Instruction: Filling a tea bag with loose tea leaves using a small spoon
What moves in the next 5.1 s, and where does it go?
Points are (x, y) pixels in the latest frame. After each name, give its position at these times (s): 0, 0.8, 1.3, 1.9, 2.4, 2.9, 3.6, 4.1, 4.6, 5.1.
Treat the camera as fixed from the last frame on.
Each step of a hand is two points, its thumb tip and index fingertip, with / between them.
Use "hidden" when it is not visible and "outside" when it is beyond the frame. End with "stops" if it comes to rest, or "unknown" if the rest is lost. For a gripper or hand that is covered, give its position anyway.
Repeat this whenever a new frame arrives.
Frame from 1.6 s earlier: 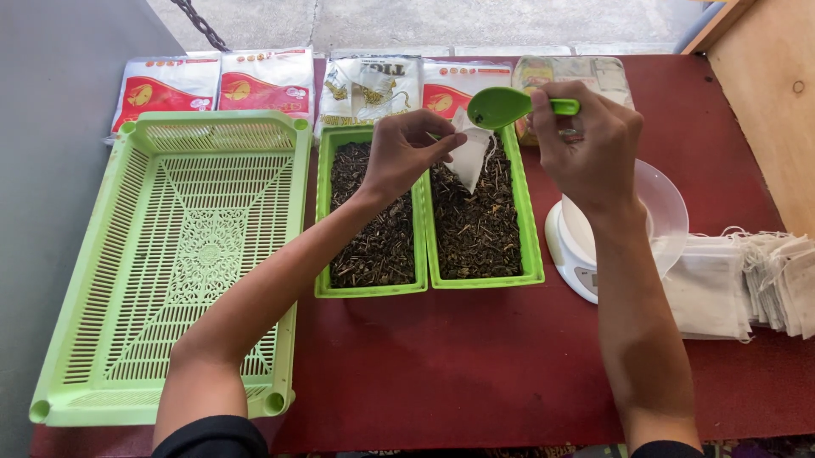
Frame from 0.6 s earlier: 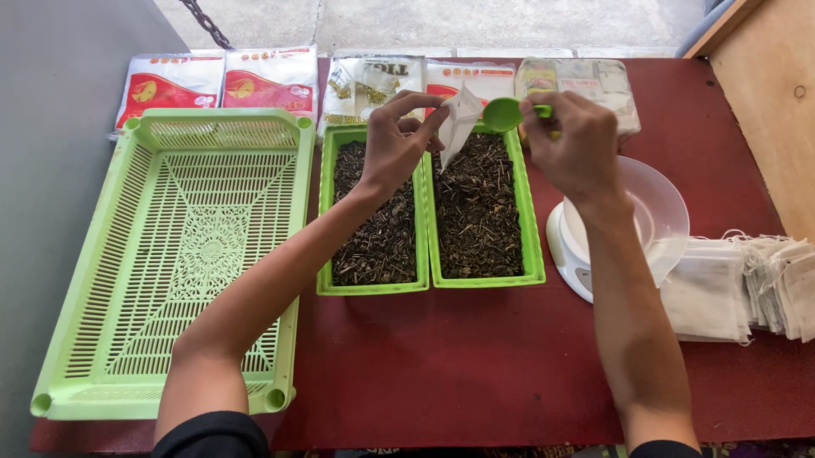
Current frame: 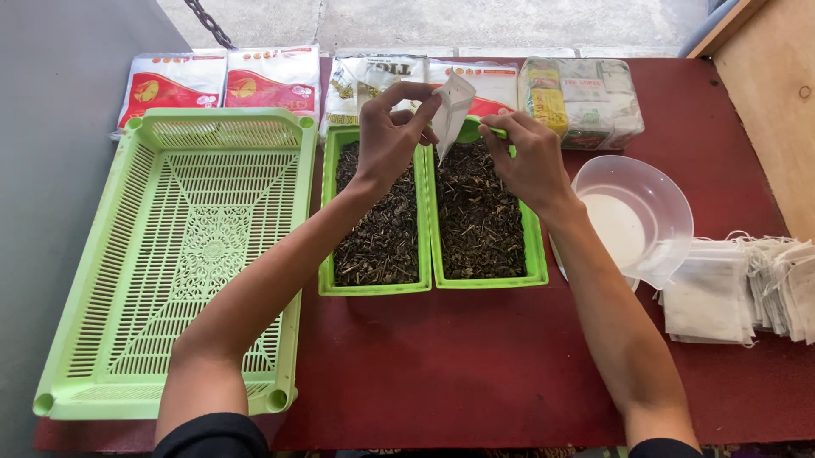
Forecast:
green plastic spoon: (484, 129) (481, 138) (484, 142) (487, 147) (542, 116) (546, 106) (529, 105) (533, 96) (521, 157) (504, 159)
white drawstring tea bag: (451, 112) (453, 113) (456, 119) (449, 118) (462, 136) (468, 153) (470, 151) (469, 148) (466, 132) (465, 133)
left hand: (441, 101)/(441, 96) (444, 104)/(441, 100) (446, 113)/(444, 107) (441, 114)/(437, 109) (457, 131)/(449, 125) (470, 145)/(461, 142) (470, 143)/(463, 140) (466, 141)/(459, 136) (453, 126)/(454, 120) (453, 127)/(452, 121)
right hand: (482, 130)/(483, 121) (486, 134)/(486, 127) (492, 126)/(495, 126) (497, 125)/(501, 139) (562, 88)/(553, 108) (574, 76)/(565, 100) (549, 88)/(551, 96) (554, 88)/(554, 94) (527, 128)/(549, 149) (511, 133)/(529, 152)

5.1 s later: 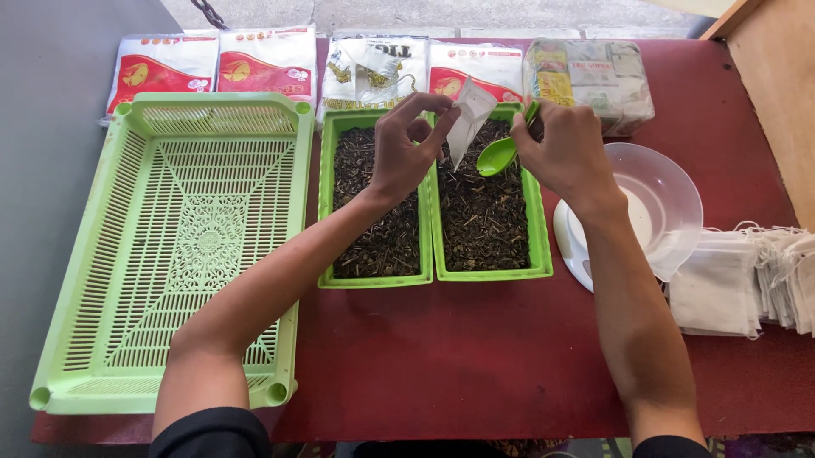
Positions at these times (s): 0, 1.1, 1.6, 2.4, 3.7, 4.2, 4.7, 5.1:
green plastic spoon: (508, 146) (508, 147) (555, 121) (543, 95) (529, 151) (519, 144) (513, 127) (500, 131)
white drawstring tea bag: (469, 120) (468, 120) (468, 124) (472, 145) (472, 126) stops
left hand: (456, 113)/(455, 106) (456, 113)/(455, 108) (462, 118)/(457, 113) (478, 132)/(471, 131) (468, 119)/(464, 115) stops
right hand: (517, 119)/(535, 139) (522, 116)/(520, 137) (578, 85)/(571, 109) (567, 64)/(561, 81) (537, 120)/(552, 129) (527, 116)/(544, 136) (517, 107)/(520, 125) (506, 112)/(502, 124)

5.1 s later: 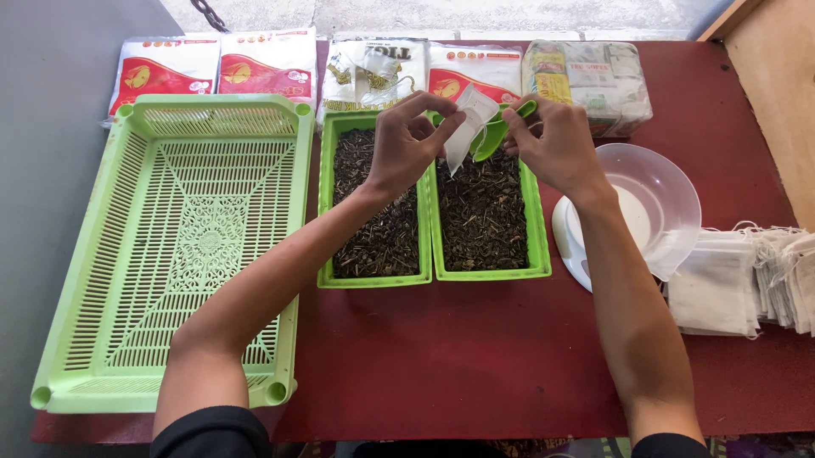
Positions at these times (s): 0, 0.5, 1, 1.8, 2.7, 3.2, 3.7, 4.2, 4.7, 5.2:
green plastic spoon: (498, 131) (492, 126) (499, 135) (525, 147) (498, 138) (514, 132) (560, 100) (561, 84) (522, 88) (551, 73)
left hand: (461, 118)/(460, 113) (457, 108)/(453, 104) (455, 107)/(451, 103) (456, 109)/(453, 104) (454, 108)/(451, 106) (454, 109)/(450, 102) (462, 117)/(454, 111) (473, 131)/(462, 126) (469, 127)/(458, 124) (460, 115)/(453, 109)
right hand: (504, 113)/(500, 125) (498, 113)/(492, 119) (506, 115)/(500, 124) (535, 116)/(552, 138) (503, 118)/(505, 133) (538, 104)/(529, 121) (587, 71)/(576, 89) (592, 58)/(571, 90) (540, 77)/(542, 78) (570, 61)/(572, 69)

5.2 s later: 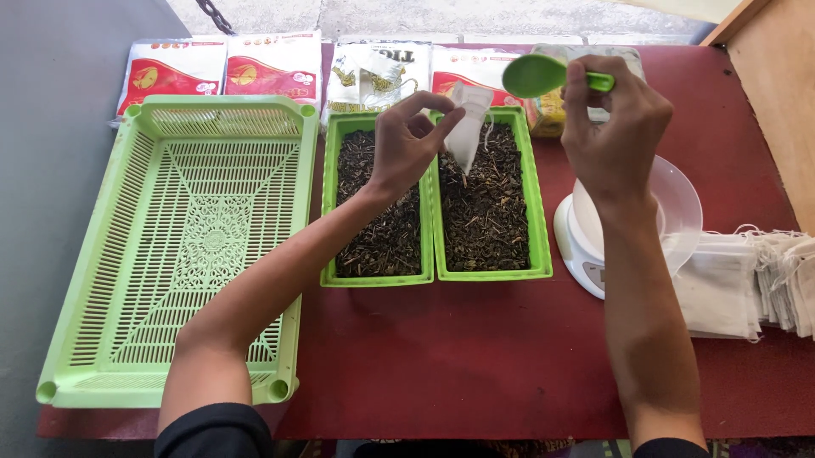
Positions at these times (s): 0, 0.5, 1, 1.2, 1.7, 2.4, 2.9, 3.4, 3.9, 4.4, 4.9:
green plastic spoon: (553, 76) (527, 125) (512, 130) (512, 129) (498, 137) (499, 141) (514, 131) (567, 94) (543, 92) (523, 91) (519, 88)
white drawstring tea bag: (465, 126) (463, 117) (463, 118) (463, 119) (463, 119) (462, 119) (463, 116) (465, 123) (472, 143) stops
left hand: (462, 117)/(456, 111) (457, 110)/(453, 105) (455, 109)/(451, 105) (454, 110)/(450, 106) (456, 110)/(452, 106) (454, 111)/(452, 105) (453, 107)/(451, 101) (463, 120)/(456, 114) (476, 134)/(465, 131) (469, 129)/(460, 125) (468, 130)/(460, 122)
right hand: (572, 64)/(573, 72) (539, 103)/(550, 114) (523, 104)/(529, 116) (523, 105)/(530, 118) (507, 113)/(510, 130) (512, 122)/(504, 137) (533, 103)/(526, 122) (595, 68)/(581, 95) (575, 60)/(561, 85) (542, 75)/(544, 81) (536, 84)/(538, 87)

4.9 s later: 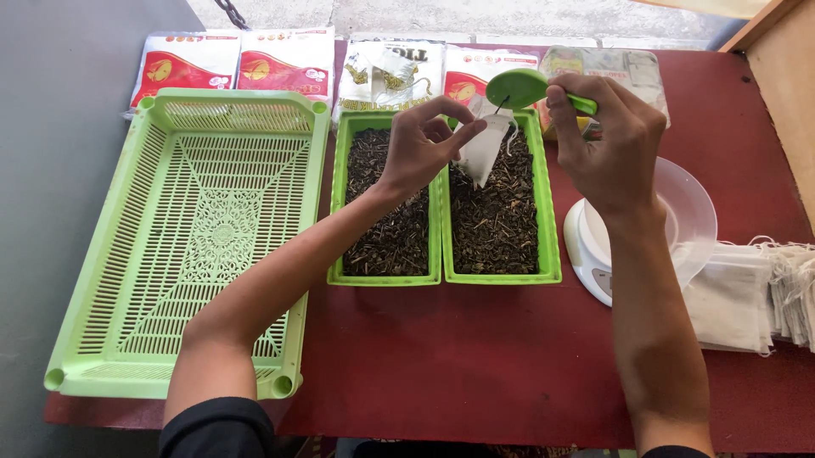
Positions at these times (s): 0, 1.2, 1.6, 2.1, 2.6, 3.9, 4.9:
green plastic spoon: (536, 90) (558, 83) (566, 84) (532, 166) (506, 163) (582, 95) (548, 97)
white drawstring tea bag: (483, 142) (488, 134) (486, 128) (475, 118) (475, 125) (487, 140) (470, 114)
left hand: (482, 131)/(474, 123) (480, 128)/(479, 118) (476, 119)/(475, 112) (465, 108)/(467, 100) (471, 113)/(468, 106) (488, 133)/(479, 129) (465, 109)/(461, 103)
right hand: (554, 87)/(556, 90) (581, 72)/(578, 79) (589, 69)/(588, 79) (540, 135)/(561, 160) (516, 131)/(528, 152) (613, 61)/(596, 95) (559, 80)/(562, 87)

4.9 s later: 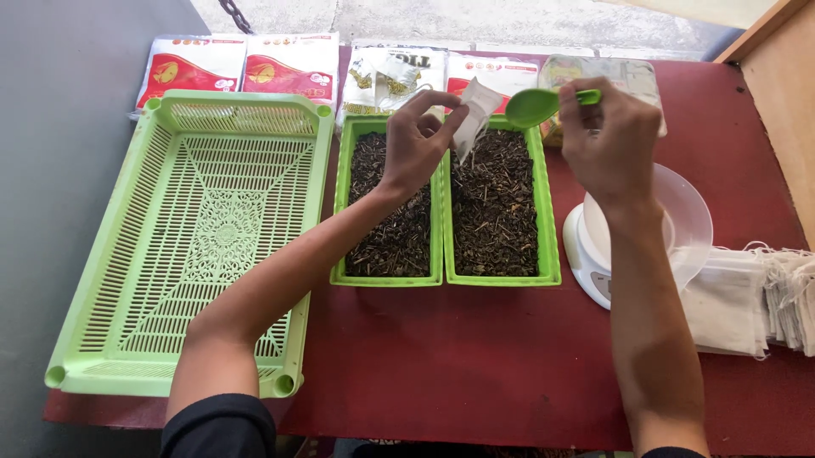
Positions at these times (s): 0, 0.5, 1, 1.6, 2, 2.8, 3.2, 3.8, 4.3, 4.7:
green plastic spoon: (549, 103) (499, 130) (508, 139) (512, 150) (506, 152) (502, 140) (520, 142) (509, 157) (507, 147) (504, 142)
right hand: (560, 87)/(563, 93) (500, 125)/(500, 119) (515, 127)/(513, 124) (520, 129)/(523, 148) (516, 128)/(515, 146) (514, 126)/(505, 127) (532, 115)/(533, 138) (521, 132)/(531, 147) (518, 121)/(518, 136) (515, 121)/(510, 135)

